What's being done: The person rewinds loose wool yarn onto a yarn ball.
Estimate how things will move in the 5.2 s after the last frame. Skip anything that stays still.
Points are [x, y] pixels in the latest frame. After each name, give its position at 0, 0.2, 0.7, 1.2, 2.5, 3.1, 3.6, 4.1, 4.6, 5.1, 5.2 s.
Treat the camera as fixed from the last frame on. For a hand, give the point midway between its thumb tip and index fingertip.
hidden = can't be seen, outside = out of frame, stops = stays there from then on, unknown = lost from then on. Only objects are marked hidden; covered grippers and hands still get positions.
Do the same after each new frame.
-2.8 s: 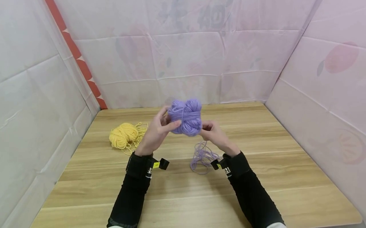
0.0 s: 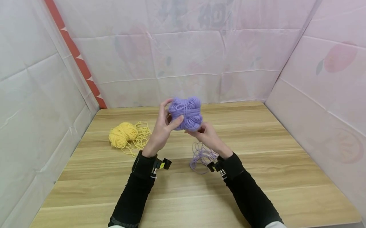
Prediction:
purple yarn ball: [186, 114] [191, 119] [196, 132] [191, 134] [176, 109] [187, 122] [194, 138] [187, 129] [178, 113] stops
left hand: [183, 108] [190, 112] [198, 130] [194, 133] [176, 108] [188, 120] [195, 135] [192, 128] [179, 112] stops
right hand: [195, 133] [207, 134] [206, 132] [206, 125] [191, 138] [205, 132] [210, 130] [207, 126] [196, 135] stops

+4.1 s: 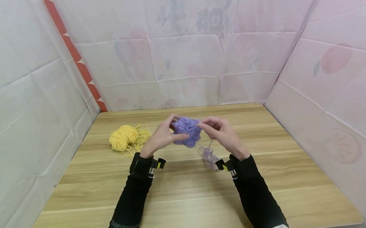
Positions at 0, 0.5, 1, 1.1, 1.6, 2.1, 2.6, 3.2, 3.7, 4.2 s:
purple yarn ball: [187, 131] [178, 114] [177, 112] [179, 113] [189, 128] [193, 139] [186, 129] [177, 115] [182, 118] [192, 136]
left hand: [191, 129] [178, 114] [176, 112] [177, 113] [191, 125] [196, 138] [191, 127] [180, 113] [183, 113] [195, 131]
right hand: [206, 127] [195, 137] [194, 137] [195, 136] [207, 130] [207, 126] [204, 128] [194, 138] [195, 137] [207, 133]

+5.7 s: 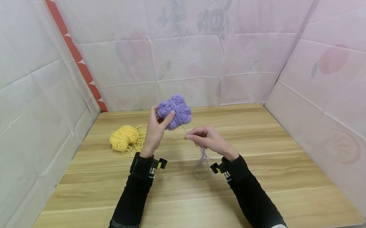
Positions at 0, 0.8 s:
purple yarn ball: [174, 112] [187, 126]
left hand: [174, 109] [187, 120]
right hand: [193, 139] [204, 134]

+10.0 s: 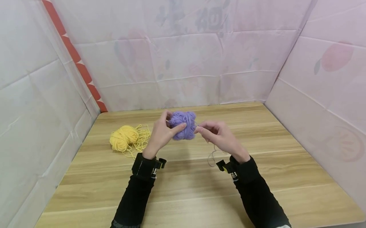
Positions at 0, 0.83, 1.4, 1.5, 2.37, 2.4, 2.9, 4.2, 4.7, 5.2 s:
purple yarn ball: [183, 125] [177, 113] [189, 142] [189, 144] [179, 119] [179, 118] [179, 114] [183, 119] stops
left hand: [185, 121] [173, 111] [193, 134] [194, 137] [178, 116] [178, 115] [175, 111] [182, 117] stops
right hand: [203, 133] [191, 145] [206, 137] [205, 134] [196, 135] [195, 136] [193, 141] [199, 135] [199, 136] [198, 120]

